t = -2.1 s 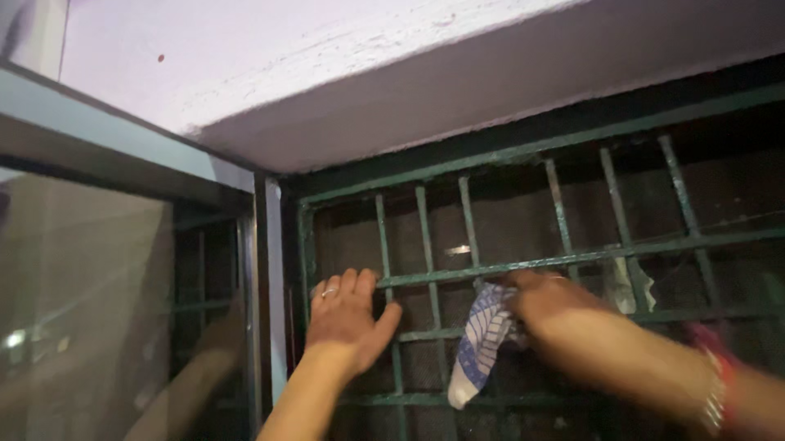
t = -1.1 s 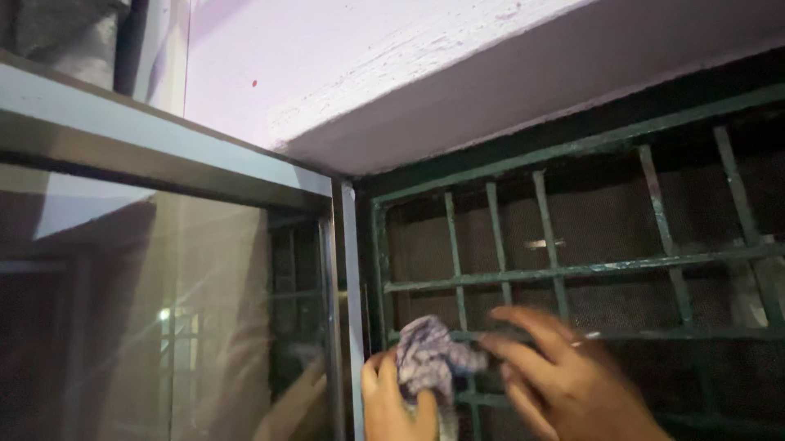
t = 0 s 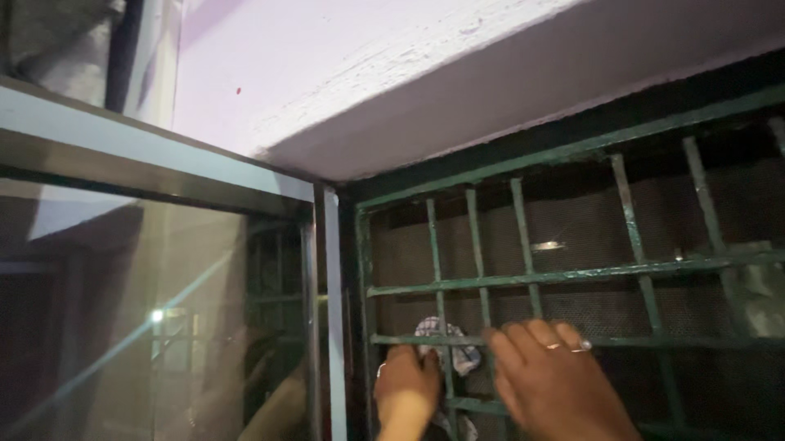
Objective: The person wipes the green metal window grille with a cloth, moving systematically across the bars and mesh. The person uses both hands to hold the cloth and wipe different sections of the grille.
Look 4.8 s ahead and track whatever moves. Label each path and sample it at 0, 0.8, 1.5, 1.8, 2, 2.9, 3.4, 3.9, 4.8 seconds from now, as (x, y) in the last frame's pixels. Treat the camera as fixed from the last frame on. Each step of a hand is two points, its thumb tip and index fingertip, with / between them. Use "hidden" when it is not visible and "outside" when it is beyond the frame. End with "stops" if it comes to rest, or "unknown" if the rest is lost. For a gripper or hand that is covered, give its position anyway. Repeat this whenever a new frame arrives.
blue and white patterned cloth: (444, 345) (467, 429) outside (555, 327) (534, 324) (501, 275) (484, 269) (467, 315) (564, 315)
left hand: (434, 356)/(416, 357) outside/(461, 419) (478, 366)/(463, 325) (470, 369)/(458, 326) (461, 372)/(455, 326) (455, 370)/(424, 310) (453, 366)/(428, 324) (456, 364)/(426, 331) (456, 362)/(425, 342)
right hand: (495, 378)/(488, 335) outside/(456, 434) (576, 429)/(569, 391) (543, 369)/(535, 331) (523, 377)/(502, 336) (505, 321)/(490, 296) (493, 302)/(493, 285) (474, 337)/(469, 318) (565, 347)/(567, 304)

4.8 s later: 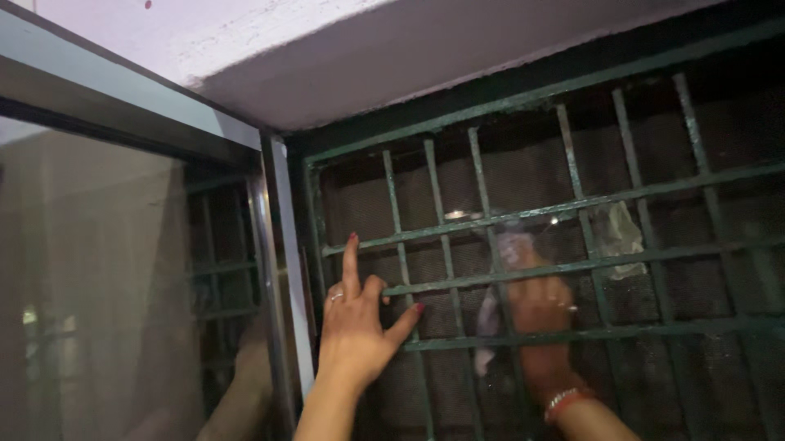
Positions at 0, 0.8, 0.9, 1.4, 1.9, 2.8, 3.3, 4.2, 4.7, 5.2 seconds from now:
blue and white patterned cloth: (508, 260) (477, 291) (476, 289) (483, 313) (485, 371) (744, 396) (663, 312) (783, 157) (677, 162) (573, 272)
left hand: (416, 311)/(383, 296) (417, 331)/(380, 292) (418, 330)/(382, 291) (414, 324)/(377, 289) (414, 320)/(378, 292) (414, 312)/(375, 284) stops
right hand: (509, 288)/(511, 249) (485, 336)/(479, 298) (490, 337)/(483, 299) (509, 337)/(475, 295) (530, 384)/(519, 362) outside (690, 348)/(678, 292) (747, 203)/(748, 166) (691, 215)/(677, 182) (608, 292)/(582, 275)

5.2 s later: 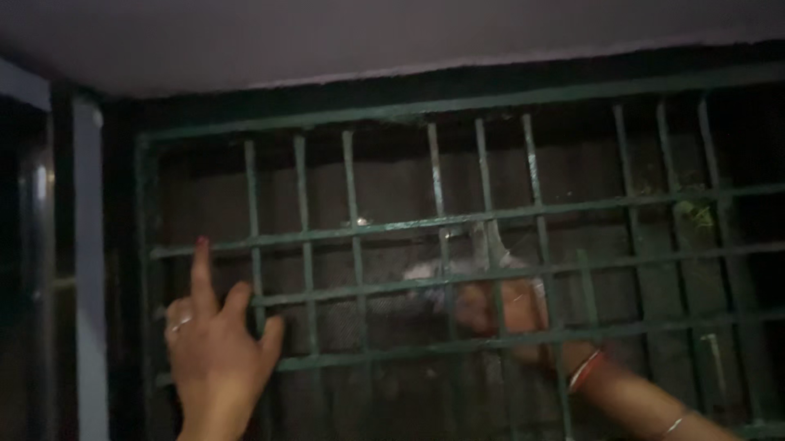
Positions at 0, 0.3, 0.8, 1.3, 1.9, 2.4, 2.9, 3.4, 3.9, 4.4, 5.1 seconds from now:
blue and white patterned cloth: (448, 282) (493, 299) (479, 316) (510, 242) (488, 310) (569, 255) (583, 258) (562, 263) (532, 308) (597, 199) (630, 171)
left hand: (273, 328)/(242, 294) (274, 325)/(246, 292) (276, 326)/(249, 295) (274, 330)/(248, 302) (274, 317)/(245, 292) (274, 315)/(240, 280) (275, 317)/(242, 279) (277, 302)/(240, 269) (384, 287)/(374, 228) (463, 285)/(457, 223) (459, 278)/(449, 225)
right hand: (477, 302)/(455, 285) (474, 323)/(464, 304) (492, 317)/(474, 303) (530, 299)/(518, 254) (528, 349)/(500, 311) (580, 333)/(568, 286) (574, 336)/(574, 283) (581, 319)/(573, 259) (546, 308)/(535, 294) (585, 245)/(595, 196) (568, 207)/(592, 173)

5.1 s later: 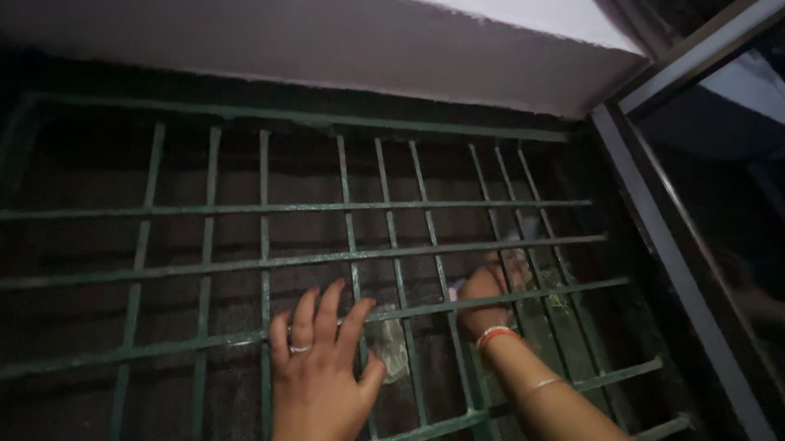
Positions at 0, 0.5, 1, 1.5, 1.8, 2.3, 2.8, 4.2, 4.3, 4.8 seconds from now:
blue and white patterned cloth: (505, 255) (471, 310) (625, 342) (538, 320) (544, 251) (578, 291) (550, 324) (629, 365) (620, 333) (618, 322)
left hand: (376, 355)/(365, 296) (376, 371)/(360, 306) (374, 375)/(364, 300) (498, 372)/(483, 349) (526, 393)/(501, 384) (499, 408)/(496, 392) (501, 406)/(493, 380) (505, 399)/(492, 362) (503, 404)/(490, 375) (504, 404)/(496, 373)
right hand: (462, 287)/(478, 257) (470, 366)/(463, 328) (633, 362)/(639, 343) (578, 354)/(545, 320) (567, 282)/(564, 241) (589, 345)/(582, 306) (575, 351)/(563, 320) (644, 370)/(618, 352) (637, 347)/(616, 315) (614, 297)/(614, 288)

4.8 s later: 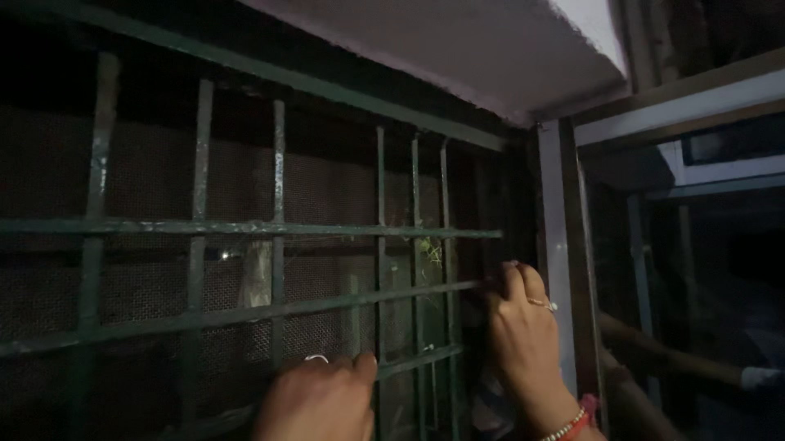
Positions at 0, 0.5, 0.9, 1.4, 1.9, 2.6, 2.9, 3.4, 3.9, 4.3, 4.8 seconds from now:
blue and white patterned cloth: (493, 331) (514, 288) (500, 281) (508, 274) (503, 170) (509, 224) (504, 239) (503, 212) (501, 257) (484, 320) (473, 352)
left hand: (354, 411)/(355, 369) (360, 398)/(359, 366) (358, 411)/(360, 364) (359, 413)/(353, 379) (371, 386)/(367, 359) (374, 378)/(353, 368) (371, 382)/(348, 378) (368, 379)/(345, 370) (343, 366)/(337, 346) outside/(332, 403) outside
right hand: (497, 304)/(499, 294) (501, 263)/(498, 259) (499, 331)/(499, 299) (512, 308)/(523, 289) (504, 215)/(500, 176) (476, 213)/(487, 205) (478, 201)/(486, 200) (493, 236)/(476, 190) (489, 302)/(487, 270) (481, 371)/(470, 342) (468, 383)/(468, 381)

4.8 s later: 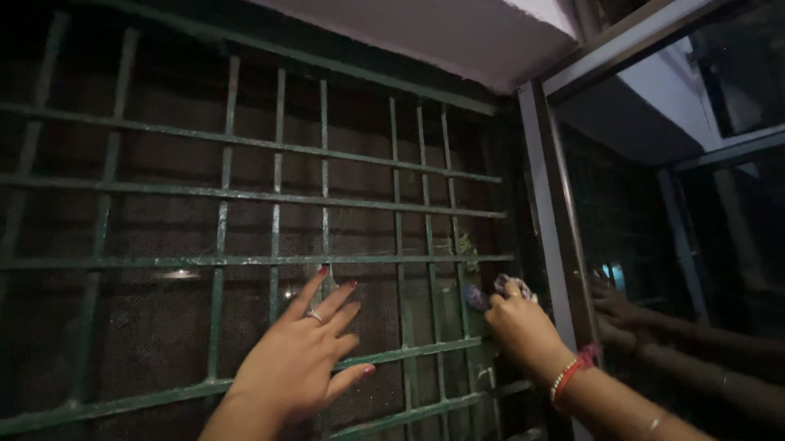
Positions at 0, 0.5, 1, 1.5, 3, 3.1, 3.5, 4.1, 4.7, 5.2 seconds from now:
blue and white patterned cloth: (499, 293) (495, 305) (500, 289) (516, 305) (526, 382) (525, 366) (533, 386) (510, 393) (521, 379) (515, 375)
left hand: (369, 371)/(336, 352) (371, 367)/(335, 349) (371, 368)/(333, 350) (372, 363)/(333, 347) (368, 357)/(335, 339) (369, 356)/(337, 338) (371, 356)/(339, 338) (374, 354)/(345, 337) (377, 347)/(367, 312) (374, 349)/(360, 323)
right hand: (496, 317)/(497, 316) (510, 330)/(505, 321) (509, 320)/(511, 305) (518, 331)/(517, 314) (520, 416)/(521, 418) (520, 417)/(524, 415) (529, 424)/(535, 426) (499, 431)/(495, 428) (507, 417)/(497, 405) (507, 415)/(492, 403)

